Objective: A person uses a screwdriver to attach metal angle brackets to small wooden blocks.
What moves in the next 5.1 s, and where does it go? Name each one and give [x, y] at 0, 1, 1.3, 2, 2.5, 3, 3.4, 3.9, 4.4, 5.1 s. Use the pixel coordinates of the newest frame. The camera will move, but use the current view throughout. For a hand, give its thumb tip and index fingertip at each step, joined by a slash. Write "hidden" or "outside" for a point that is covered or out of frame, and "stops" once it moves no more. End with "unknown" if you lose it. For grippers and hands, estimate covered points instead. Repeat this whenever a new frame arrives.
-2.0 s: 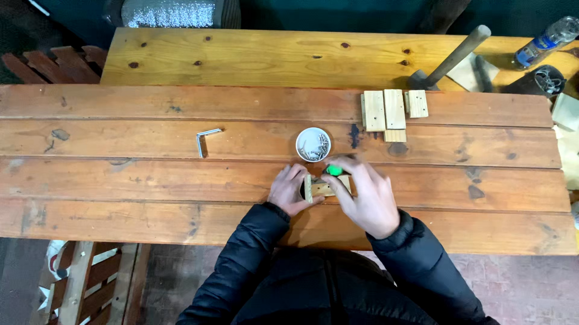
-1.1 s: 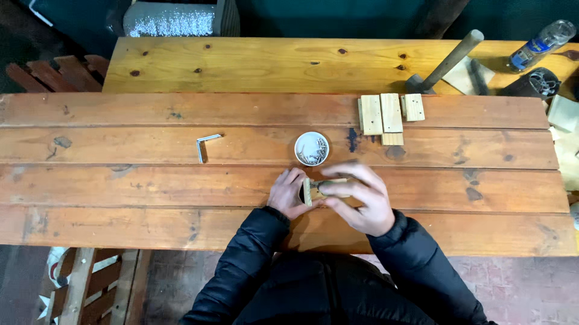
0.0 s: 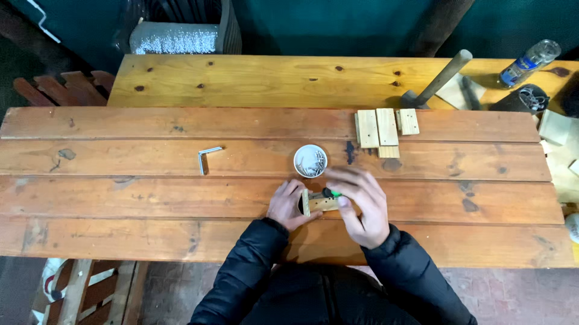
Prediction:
green and black screwdriver: [328, 192] [332, 190] [332, 181] [360, 211] [358, 210] [357, 208] [361, 178] [380, 221] [445, 180] [430, 143]
short wooden block with many holes: [324, 203] [325, 203] [321, 202] [316, 202] [316, 202] [314, 202] [323, 202] [323, 203] [420, 157] [417, 123]
long wooden block with holes: [306, 202] [305, 203] [304, 203] [305, 201] [305, 201] [305, 201] [302, 199] [279, 187] [281, 179] [295, 169]
left hand: [321, 214]/[310, 194] [318, 214]/[307, 196] [318, 214]/[307, 195] [316, 214]/[302, 196] [313, 215]/[302, 197] [315, 213]/[304, 196] [316, 211]/[307, 188] [301, 192]/[299, 181] [302, 194]/[297, 187] [304, 193]/[294, 186]
right hand: [342, 193]/[326, 184] [343, 191]/[335, 179] [333, 184]/[323, 178] [311, 201]/[314, 200] [320, 199]/[322, 194] [318, 204]/[324, 207] [316, 165]/[316, 160] [337, 218]/[335, 201] [418, 179]/[429, 167] [409, 143]/[419, 131]

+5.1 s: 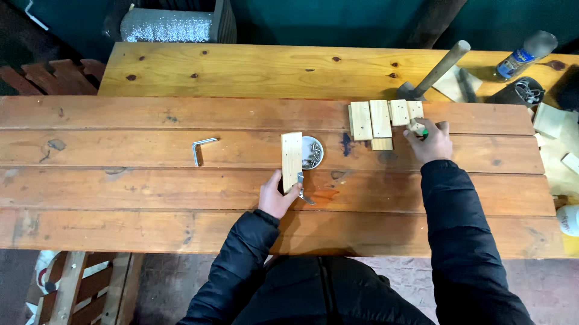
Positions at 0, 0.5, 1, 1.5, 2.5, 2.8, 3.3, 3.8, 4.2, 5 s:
green and black screwdriver: [427, 135] [425, 136] [385, 193] [388, 195] [343, 178] [345, 180] [336, 190] [327, 206] [338, 204] [336, 195]
short wooden block with many holes: [415, 115] [407, 120] stops
long wooden block with holes: [291, 161] [297, 162] [316, 196] [326, 181] [321, 178] [324, 177] [330, 176] stops
metal angle bracket: [301, 190] [300, 193] [303, 215] [309, 187] stops
left hand: [300, 185]/[291, 178] [299, 187]/[292, 183] [307, 215]/[310, 202] [302, 196]/[307, 183] [313, 191]/[308, 185] stops
right hand: [406, 134]/[417, 123] [399, 137]/[416, 119] [330, 203]/[329, 189] [338, 194]/[339, 175] [338, 180]/[337, 171] [340, 182]/[339, 172] [316, 202]/[313, 189] [327, 223]/[322, 221] [332, 218]/[335, 207] [351, 205]/[342, 201]

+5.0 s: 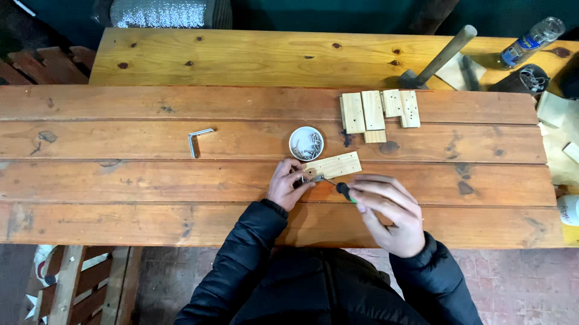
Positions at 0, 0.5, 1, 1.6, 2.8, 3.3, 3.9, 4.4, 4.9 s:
green and black screwdriver: [343, 189] [339, 197] [340, 196] [347, 189] [350, 157] [328, 137] [331, 167] [322, 175] [308, 191]
right hand: [359, 199]/[349, 195] [344, 216]/[346, 209] [344, 209]/[343, 210] [357, 200]/[347, 190] [314, 144]/[312, 142] [327, 144]/[315, 117] [330, 161]/[325, 147] [314, 177]/[307, 162] [302, 197]/[295, 190]

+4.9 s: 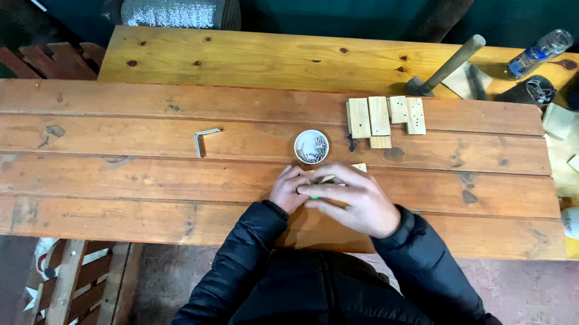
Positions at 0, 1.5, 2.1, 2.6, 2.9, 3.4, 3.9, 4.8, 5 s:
green and black screwdriver: [314, 194] [325, 185] [322, 195] [321, 182] [315, 189] [338, 176] [357, 193] [344, 155] [378, 188]
left hand: [313, 187]/[308, 186] [316, 189]/[308, 186] [316, 188]/[307, 185] [318, 188]/[310, 183] [315, 189]/[308, 184] [316, 191]/[310, 184] [312, 191]/[306, 185] [308, 186]/[308, 182] [300, 176]/[303, 174]
right hand: [308, 200]/[301, 193] [328, 190]/[318, 173] [318, 199]/[313, 192] [321, 188]/[313, 174] [314, 196]/[305, 182] [319, 177]/[322, 165] [314, 189]/[317, 185] [326, 154]/[323, 146] [336, 183]/[334, 172]

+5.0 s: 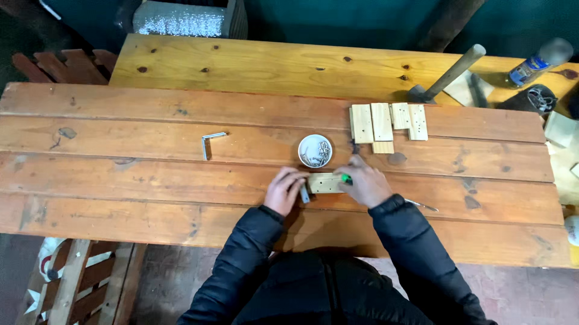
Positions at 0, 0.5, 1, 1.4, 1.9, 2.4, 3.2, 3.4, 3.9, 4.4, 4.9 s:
green and black screwdriver: [380, 191] [378, 206] [378, 211] [378, 215] [405, 204] [464, 169] [458, 143] [463, 162] [445, 153] [431, 143] [439, 150]
short wooden block with many holes: [418, 122] [418, 122] [418, 122] [418, 122] [418, 122] [418, 122] [449, 130] [453, 146] [430, 132] [418, 121] [418, 123]
long wooden block with holes: [333, 183] [334, 188] [335, 189] [333, 191] [382, 185] [447, 163] [445, 168] [443, 167] [424, 157] [413, 146] [412, 148]
metal angle bracket: [304, 192] [229, 152] [217, 135] [233, 128] [229, 134] stops
left hand: [303, 179]/[306, 176] [225, 154]/[228, 150] [212, 139]/[214, 132] [230, 133]/[231, 125] [288, 177]/[288, 157] stops
right hand: [339, 186]/[337, 176] [343, 202]/[341, 187] [341, 203]/[341, 189] [341, 208]/[343, 189] [381, 205]/[396, 186] [433, 165]/[461, 164] [438, 146]/[453, 139] [444, 162]/[459, 155] [417, 148]/[435, 140] [405, 137]/[421, 127] [413, 145]/[428, 133]

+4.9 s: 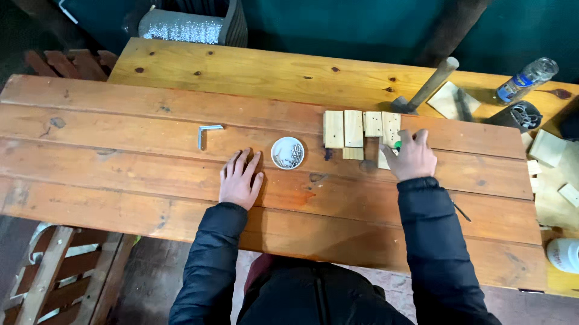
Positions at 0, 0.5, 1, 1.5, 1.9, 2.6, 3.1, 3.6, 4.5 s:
green and black screwdriver: [409, 157] [367, 200] [333, 183] [330, 178] [328, 177] [327, 176] [326, 179] [326, 178] [330, 174]
right hand: [384, 151]/[399, 139] [324, 187]/[323, 175] [300, 175]/[297, 166] [296, 168]/[292, 160] [291, 171]/[292, 166] [294, 165]/[292, 156] [292, 171]/[288, 164] [291, 170]/[286, 162] [299, 165]/[294, 157]

